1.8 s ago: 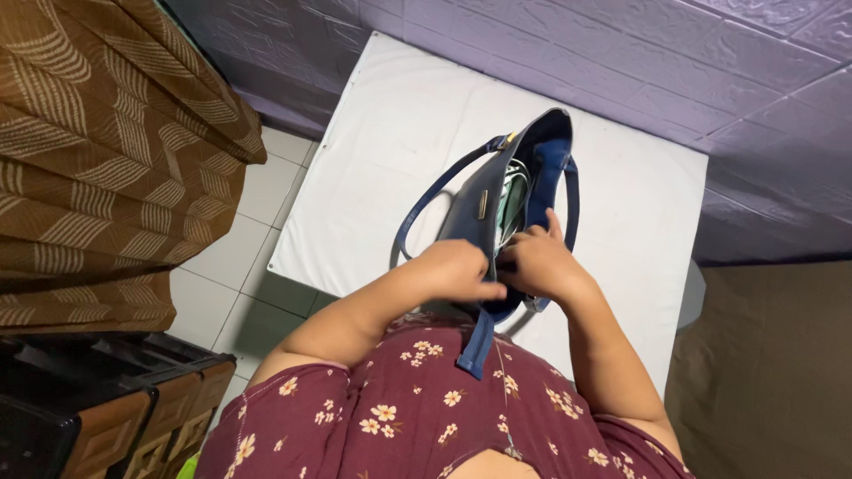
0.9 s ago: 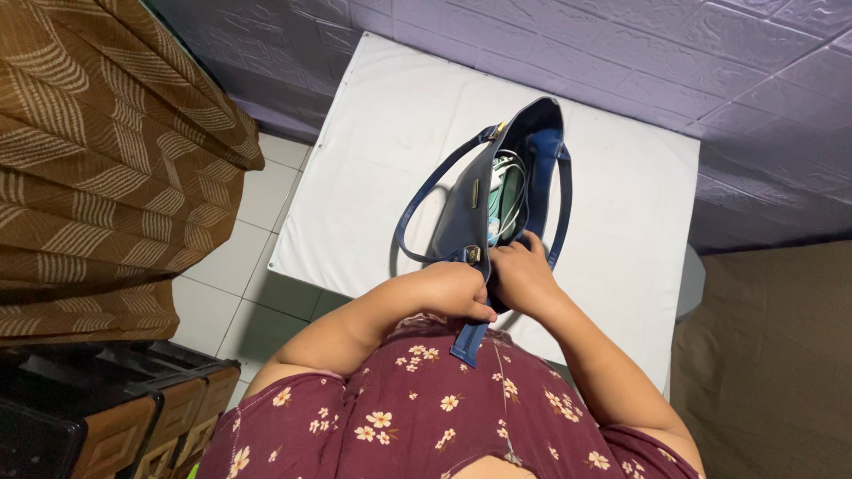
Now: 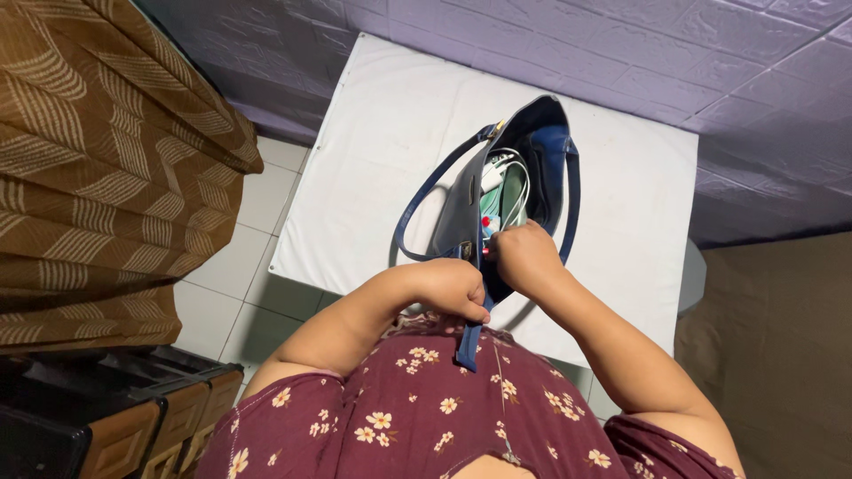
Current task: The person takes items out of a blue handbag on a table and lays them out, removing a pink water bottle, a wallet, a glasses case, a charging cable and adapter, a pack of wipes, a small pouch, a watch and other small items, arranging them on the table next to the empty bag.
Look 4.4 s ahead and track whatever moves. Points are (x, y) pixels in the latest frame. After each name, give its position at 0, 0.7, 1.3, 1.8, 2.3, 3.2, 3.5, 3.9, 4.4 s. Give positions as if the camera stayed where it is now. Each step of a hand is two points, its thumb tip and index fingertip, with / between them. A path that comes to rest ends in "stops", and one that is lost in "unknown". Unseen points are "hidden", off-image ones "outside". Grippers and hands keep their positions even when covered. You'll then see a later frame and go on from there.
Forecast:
navy blue handbag: (501, 204) (499, 204) (500, 207) (499, 205) (502, 199) (500, 237) (516, 233) stops
left hand: (484, 319)/(459, 328) (480, 328)/(451, 329) (475, 293)/(448, 309) (420, 249)/(425, 239) (489, 226)/(492, 233) (466, 133)/(448, 115) (493, 129)/(480, 147) (503, 150)/(473, 107) (471, 159)/(452, 152)
right hand: (493, 255)/(498, 257) (532, 165)/(530, 163) (541, 140)/(544, 131) (544, 274)/(551, 262) (522, 232)/(549, 200) (643, 154)/(646, 168) (688, 148)/(691, 173) (641, 164)/(637, 152) (582, 238)/(591, 228)

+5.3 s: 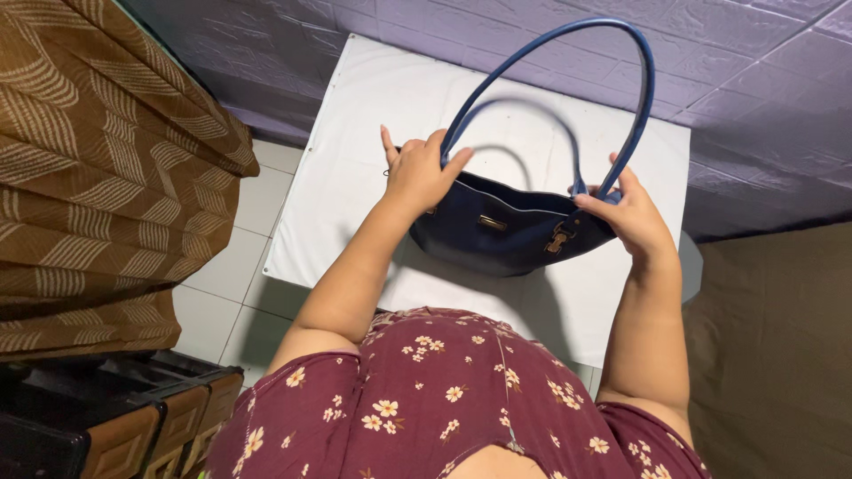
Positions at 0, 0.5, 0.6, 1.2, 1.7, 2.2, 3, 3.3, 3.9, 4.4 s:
navy blue handbag: (503, 226) (514, 215) (516, 210) (476, 212) (476, 185) (475, 196) stops
left hand: (465, 157)/(439, 134) (472, 111)/(470, 116) (475, 102)/(476, 108) (523, 77)/(533, 70) (467, 285)/(495, 245) (361, 181)/(389, 179) (478, 196)/(466, 175) (463, 187)/(456, 189) (464, 189)/(457, 190) (469, 192)/(456, 195)
right hand: (584, 198)/(605, 161) (664, 117)/(653, 129) (664, 118)/(656, 132) (512, 210)/(521, 219) (599, 197)/(565, 201) (565, 231)/(547, 258) (477, 160)/(493, 140) (489, 154)/(504, 140) (492, 149)/(490, 147) (489, 186)/(486, 188)

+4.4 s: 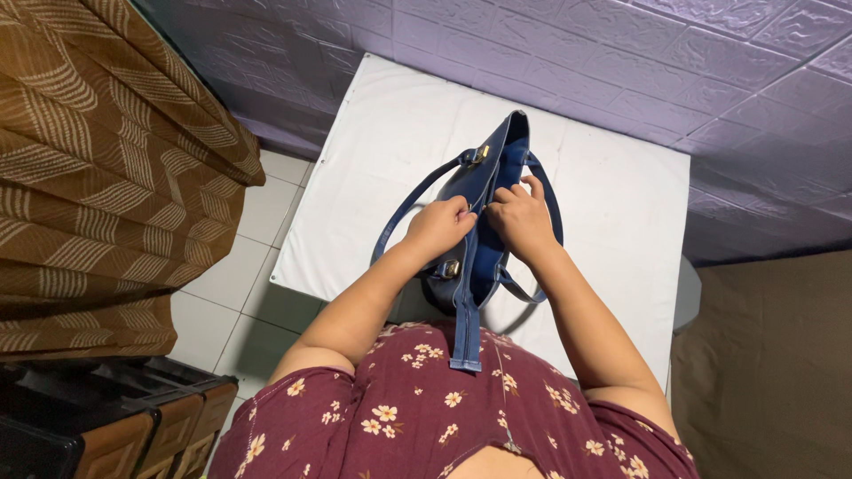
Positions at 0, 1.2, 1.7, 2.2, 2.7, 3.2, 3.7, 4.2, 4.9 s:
navy blue handbag: (482, 220) (480, 215) (482, 217) (482, 217) (480, 217) (476, 218) (464, 227) stops
green glasses case: hidden hidden hidden hidden hidden (480, 229) (480, 229) (473, 215) (527, 231)
left hand: (474, 217)/(461, 220) (476, 225)/(459, 229) (475, 227)/(460, 231) (474, 225)/(460, 230) (466, 221)/(458, 221) (429, 196)/(422, 191) (395, 196)/(388, 193) (450, 230)/(465, 220) (487, 244)/(501, 188)
right hand: (494, 212)/(491, 214) (484, 258)/(482, 257) (477, 288)/(481, 287) (490, 320)/(488, 312) (501, 350)/(505, 343) (520, 251)/(512, 250) (529, 268)/(517, 268) (480, 238)/(489, 223) (572, 242)/(565, 217)

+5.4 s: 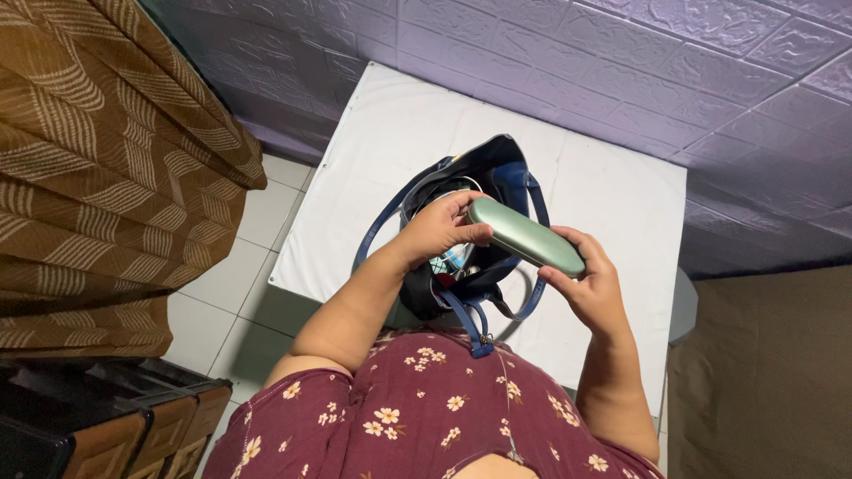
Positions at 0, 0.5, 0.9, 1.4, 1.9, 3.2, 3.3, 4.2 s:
green glasses case: (526, 236) (488, 213) (494, 245) (504, 218) (507, 231) (588, 188) (588, 186) (604, 157)
pink water bottle with red cap: (455, 280) (455, 280) (455, 280) (455, 280) (455, 280) (455, 280) (455, 280) (431, 290)
left hand: (490, 230)/(496, 204) (480, 200)/(509, 214) (483, 217)/(520, 245) (500, 243)/(507, 215) (501, 234)/(494, 204) (493, 241)/(498, 224) (486, 244)/(489, 226) (418, 246)/(426, 240)
right hand: (540, 272)/(555, 233) (512, 275)/(522, 239) (537, 247)/(552, 190) (521, 266)/(521, 218) (538, 269)/(525, 227) (609, 200)/(603, 171) (605, 201)/(605, 166) (460, 292)/(453, 271)

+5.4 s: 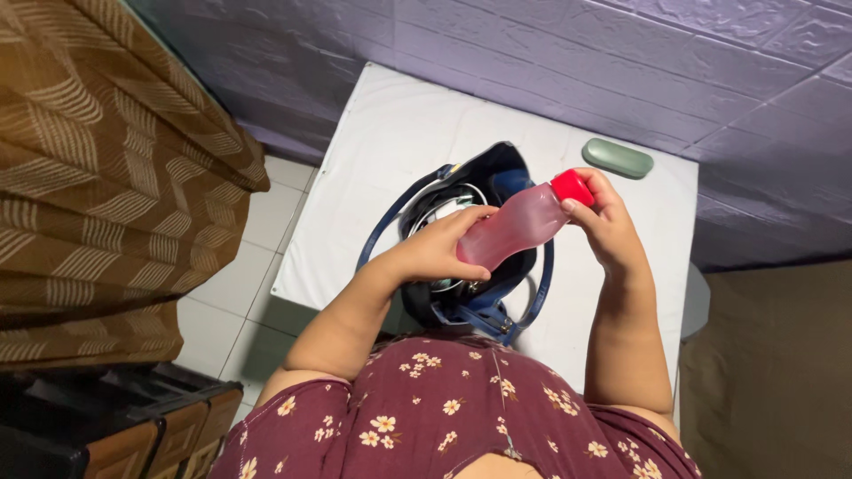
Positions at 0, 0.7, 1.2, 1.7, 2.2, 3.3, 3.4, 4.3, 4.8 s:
navy blue handbag: (466, 246) (466, 246) (466, 246) (466, 246) (466, 246) (489, 236) (486, 230) (473, 231) (473, 231)
pink water bottle with red cap: (524, 221) (685, 175) (659, 156) (667, 154) (680, 136) stops
black wallet: hidden hidden hidden hidden hidden hidden hidden (485, 203) (565, 193)
left hand: (486, 279)/(498, 214) (515, 229)/(522, 203) (516, 220)/(520, 200) (508, 228)/(512, 207) (436, 233)/(445, 224) (464, 242)/(467, 225) (470, 221)/(478, 203) (441, 165)/(435, 159) (505, 208)/(526, 200)
right hand: (565, 203)/(564, 180) (697, 164)/(739, 148) (668, 149)/(701, 133) (671, 146)/(723, 120) (528, 224)/(517, 209) (503, 232)/(506, 234) (517, 224)/(510, 225) (522, 216)/(515, 197) (574, 197)/(548, 173)

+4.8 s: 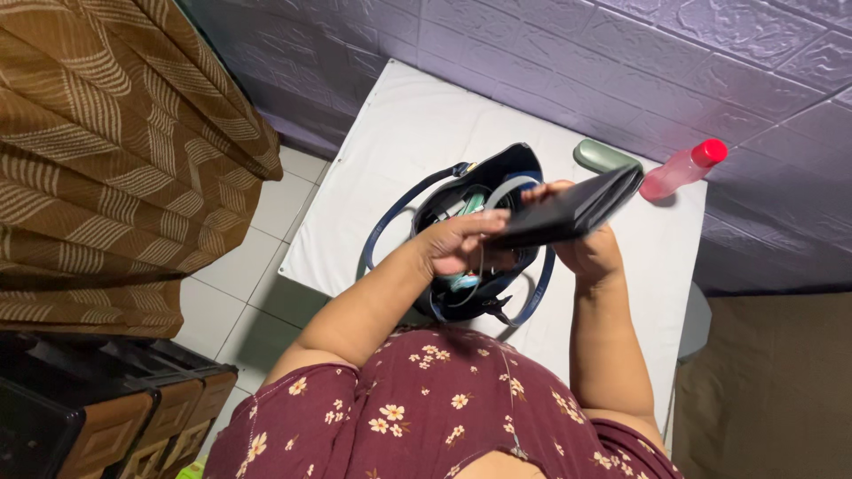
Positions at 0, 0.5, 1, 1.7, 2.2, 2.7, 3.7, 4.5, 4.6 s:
black wallet: (564, 212) (538, 229) (680, 264) (590, 232) (590, 212) (599, 194) stops
left hand: (505, 220)/(527, 215) (489, 232)/(466, 176) (486, 244)/(495, 230) (487, 235)/(495, 214) (493, 228)/(500, 206) (465, 203)/(453, 197) (433, 244)/(432, 244) (432, 214)/(438, 192) (427, 230)/(444, 204)
right hand: (572, 216)/(549, 190) (588, 239)/(564, 220) (733, 280)/(738, 256) (612, 233)/(634, 228) (574, 225)/(581, 197) (584, 191)/(608, 164) (480, 263)/(479, 253) (487, 241)/(481, 218) (476, 271)/(471, 224)

